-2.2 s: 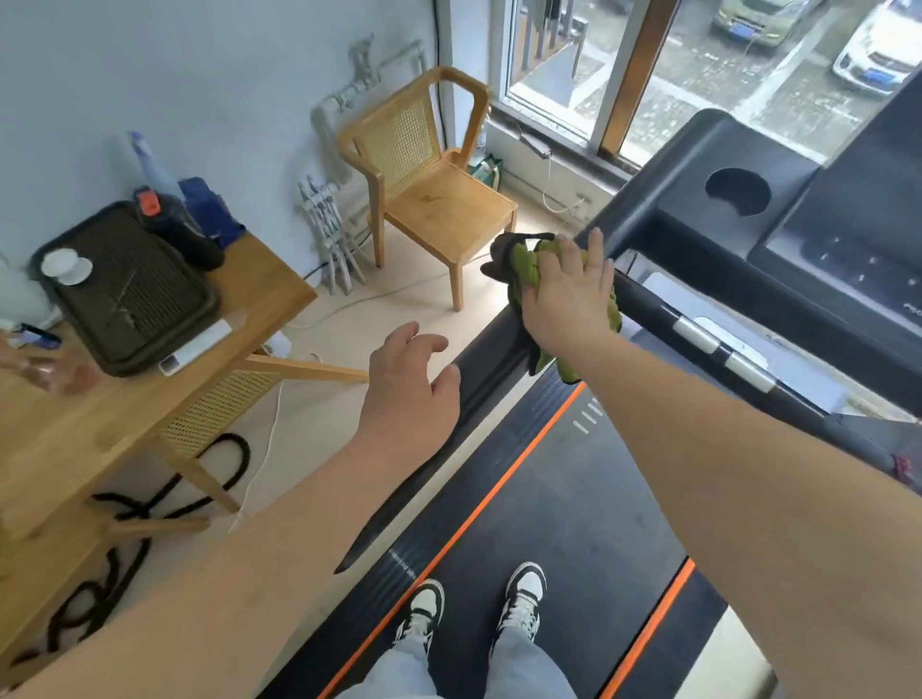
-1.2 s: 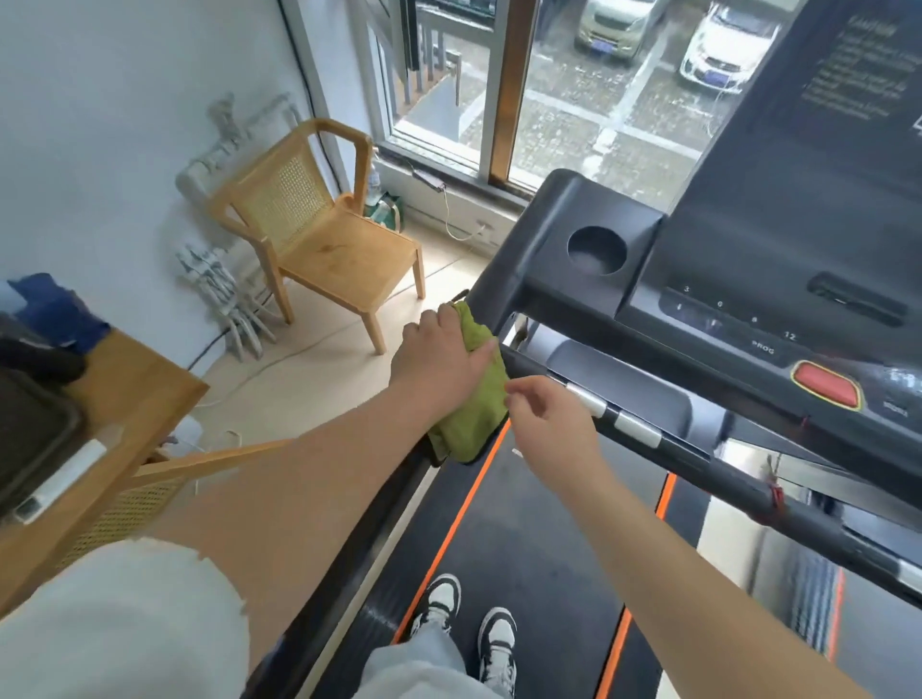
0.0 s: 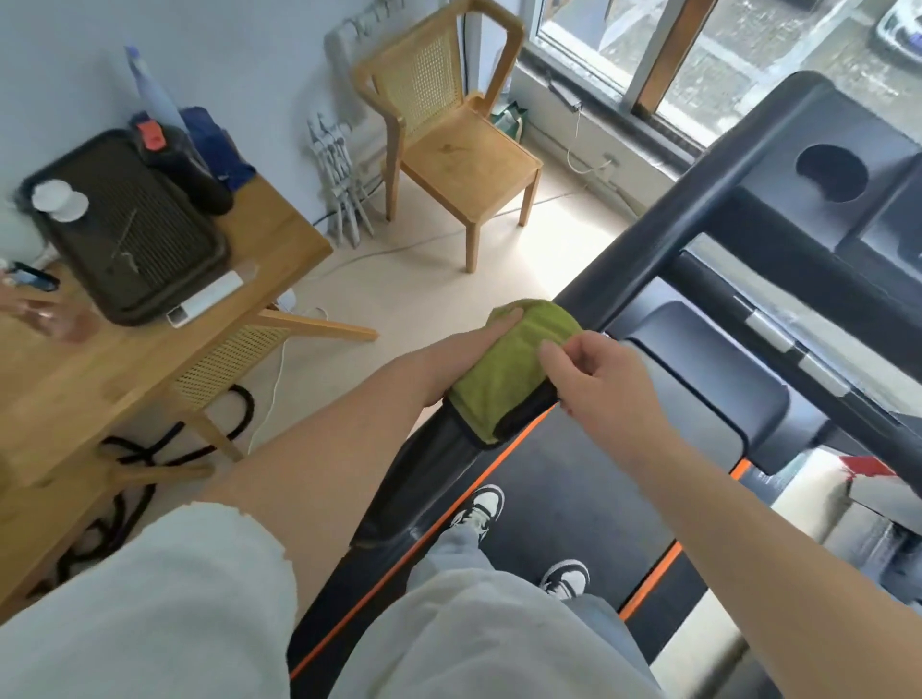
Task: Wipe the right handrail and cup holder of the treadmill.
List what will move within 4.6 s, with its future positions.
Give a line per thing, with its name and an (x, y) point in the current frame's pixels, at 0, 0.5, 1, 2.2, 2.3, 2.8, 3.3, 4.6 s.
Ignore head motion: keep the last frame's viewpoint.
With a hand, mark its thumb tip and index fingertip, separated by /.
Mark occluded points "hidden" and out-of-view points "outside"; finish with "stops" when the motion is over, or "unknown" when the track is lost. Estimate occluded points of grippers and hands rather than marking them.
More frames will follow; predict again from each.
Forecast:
green cleaning cloth with dark trim: (510, 368) (363, 471) (597, 466) (776, 435) (757, 352) (765, 283) (763, 277) (774, 294)
left hand: (528, 312)/(528, 360) (341, 487)/(345, 486) (614, 479)/(578, 511) (796, 387)/(784, 384) (797, 297)/(766, 303) (783, 309)/(752, 285) (750, 292)/(738, 272) (738, 324)/(769, 282)
right hand: (545, 345)/(555, 377) (488, 451)/(504, 489) (576, 429)/(542, 440) (914, 399)/(886, 411) (872, 385)/(890, 351) (822, 392)/(833, 385) (821, 393)/(823, 380) (817, 394)/(814, 377)

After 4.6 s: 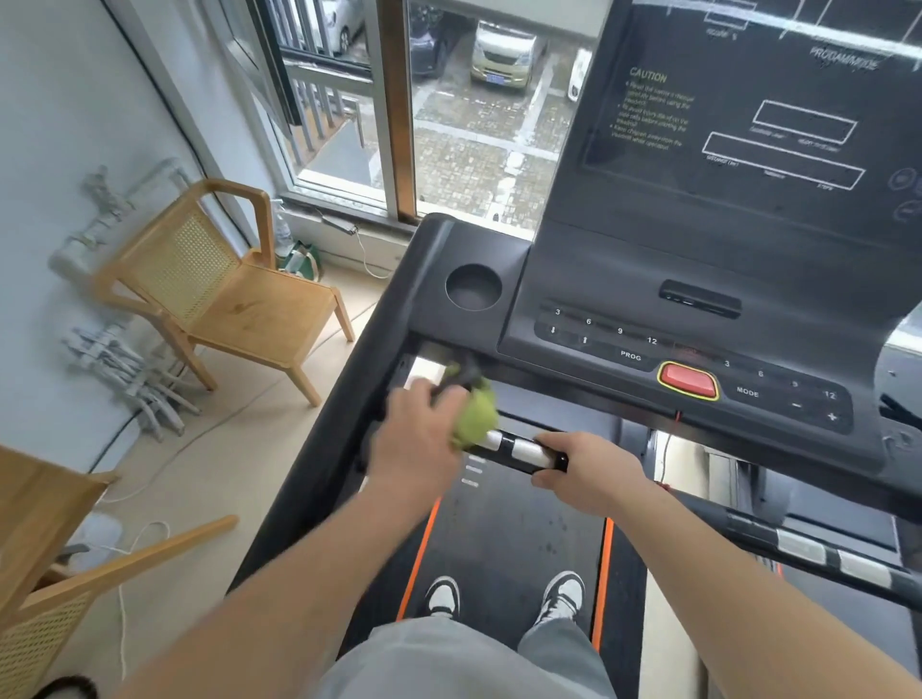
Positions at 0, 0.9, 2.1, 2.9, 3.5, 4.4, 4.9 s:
green cleaning cloth with dark trim: (465, 406) (488, 417) (549, 431) (514, 426) (436, 542) (442, 433) (445, 435)
left hand: (452, 443)/(456, 399) (489, 418)/(475, 415) (542, 460)/(527, 435) (505, 467)/(509, 443) (421, 505)/(405, 513) (419, 398)/(434, 421) (416, 391)/(433, 427)
right hand: (539, 472)/(536, 453) (543, 480)/(562, 440) (597, 492)/(613, 489) (592, 494)/(614, 490) (539, 483)/(557, 450) (541, 471)/(557, 460) (541, 470)/(547, 455)

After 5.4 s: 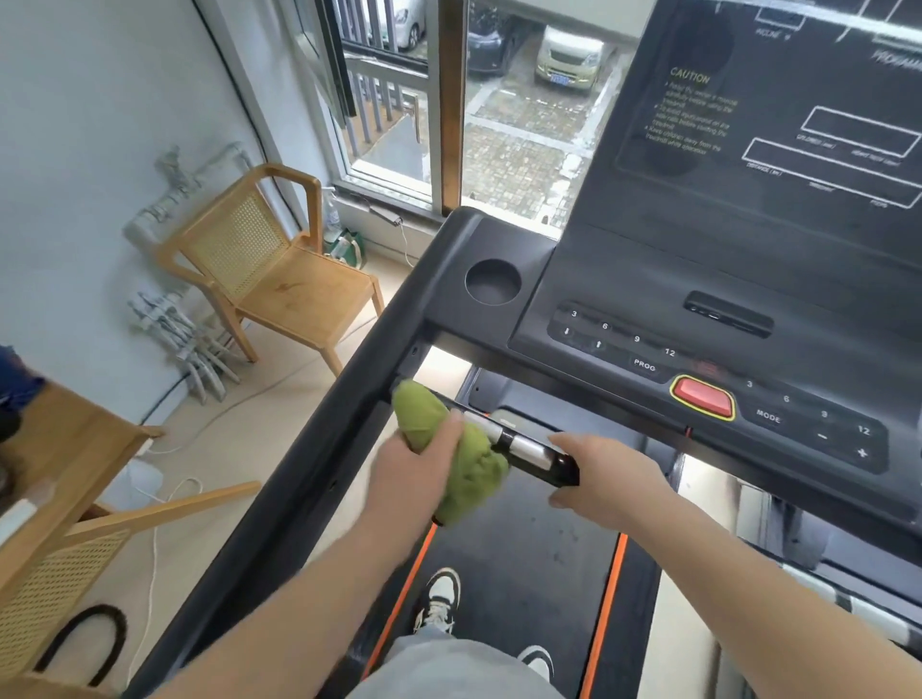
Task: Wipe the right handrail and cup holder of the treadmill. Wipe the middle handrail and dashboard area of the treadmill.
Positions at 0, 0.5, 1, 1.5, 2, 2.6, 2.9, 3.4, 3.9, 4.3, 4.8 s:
green cleaning cloth with dark trim: (454, 454) (526, 431) (592, 471) (522, 441) (554, 452) (616, 496) (666, 499) (676, 503) (722, 540) (733, 535) (766, 539)
left hand: (460, 413)/(452, 437) (546, 456)/(521, 435) (578, 500)/(581, 457) (484, 470)/(516, 438) (516, 473)/(555, 453) (604, 491)/(623, 478) (644, 540)/(664, 494) (651, 550)/(677, 510) (707, 602)/(729, 563) (728, 595)/(741, 553) (761, 624)/(776, 578)
right hand: (552, 496)/(552, 453) (600, 500)/(610, 485) (618, 505)/(618, 491) (593, 501)/(607, 487) (604, 506)/(614, 487) (773, 573)/(761, 558) (773, 576)/(762, 559) (778, 581)/(759, 559) (765, 575)/(761, 558) (762, 574)/(765, 557) (791, 585)/(771, 561)

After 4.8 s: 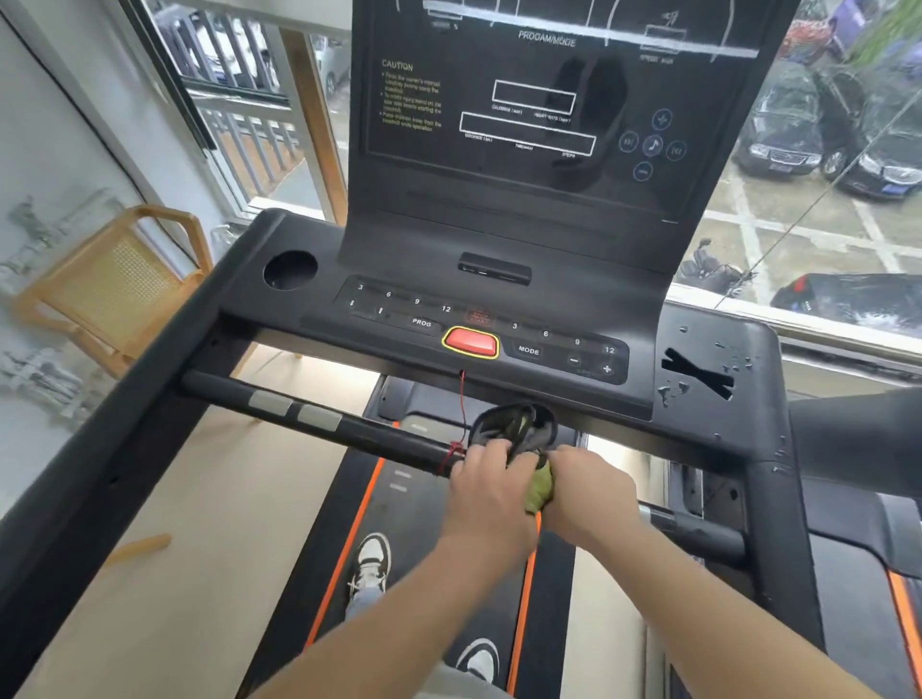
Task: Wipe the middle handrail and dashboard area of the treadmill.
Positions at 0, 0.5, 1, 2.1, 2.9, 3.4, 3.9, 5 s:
green cleaning cloth with dark trim: (520, 454) (508, 464) (472, 514) (330, 459) (495, 532) (457, 503) (468, 428) (563, 483)
left hand: (518, 531)/(529, 487) (507, 524)/(519, 478) (467, 519)/(474, 514) (343, 463)/(339, 449) (488, 531)/(498, 508) (465, 506)/(466, 491) (462, 459)/(473, 453) (532, 516)/(555, 463)
right hand: (549, 492)/(537, 476) (542, 491)/(534, 480) (525, 494)/(532, 478) (412, 452)/(413, 432) (584, 506)/(574, 502) (575, 505)/(570, 491) (641, 527)/(643, 522) (642, 527)/(647, 526)

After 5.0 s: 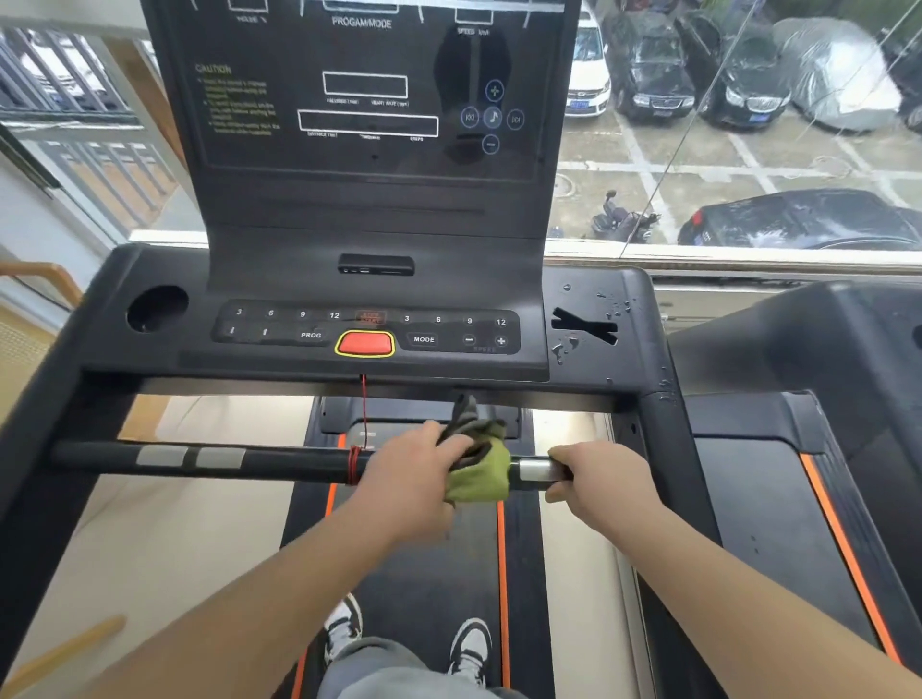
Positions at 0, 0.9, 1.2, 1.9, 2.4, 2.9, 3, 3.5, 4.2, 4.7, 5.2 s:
green cleaning cloth with dark trim: (477, 458) (541, 457) (495, 451) (611, 475) (603, 468) (593, 499) (623, 491) (590, 498) (517, 483) (629, 474) (473, 470)
left hand: (452, 497)/(466, 441) (529, 504)/(533, 468) (483, 473)/(482, 444) (576, 503)/(591, 445) (553, 498)/(603, 444) (613, 508)/(601, 496) (620, 499)/(614, 465) (621, 499)/(606, 514) (513, 439)/(480, 410) (646, 503)/(605, 460) (515, 441)/(478, 469)
right hand: (555, 479)/(559, 477) (567, 480)/(563, 473) (576, 462)/(583, 456) (673, 493)/(697, 474) (671, 493)/(694, 479) (681, 500)/(700, 486) (683, 501)/(699, 486) (679, 496)/(695, 483) (690, 507)/(694, 495) (678, 498)/(690, 482) (672, 493)/(697, 478)

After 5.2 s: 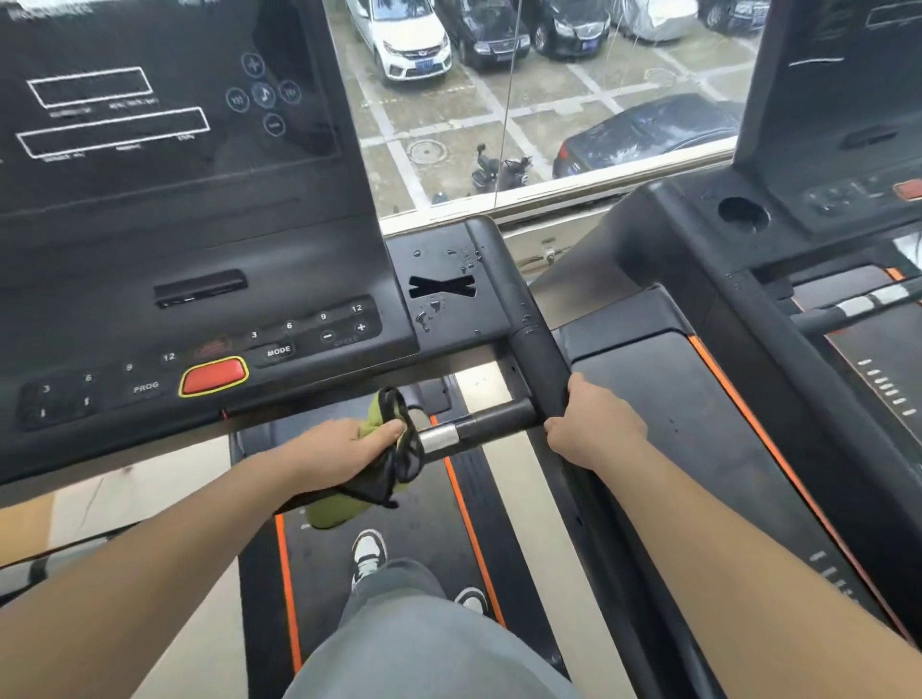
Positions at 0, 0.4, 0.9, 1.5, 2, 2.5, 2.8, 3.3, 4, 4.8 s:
green cleaning cloth with dark trim: (372, 464) (503, 410) (301, 485) (418, 546) (497, 461) (505, 454) (464, 420) (451, 253) (473, 262) (467, 297)
left hand: (402, 422)/(380, 460) (502, 423)/(484, 412) (308, 523)/(290, 490) (409, 521)/(401, 537) (527, 448)/(531, 441) (528, 449)/(528, 446) (440, 360)/(447, 362) (466, 286)/(454, 262) (474, 296)/(464, 278) (475, 356)/(461, 338)
right hand: (556, 417)/(575, 395) (555, 422)/(575, 399) (450, 450)/(450, 386) (516, 452)/(549, 357) (542, 435)/(558, 359) (559, 436)/(560, 368) (538, 376)/(539, 349) (493, 296)/(527, 259) (511, 295)/(507, 274) (518, 299)/(512, 266)

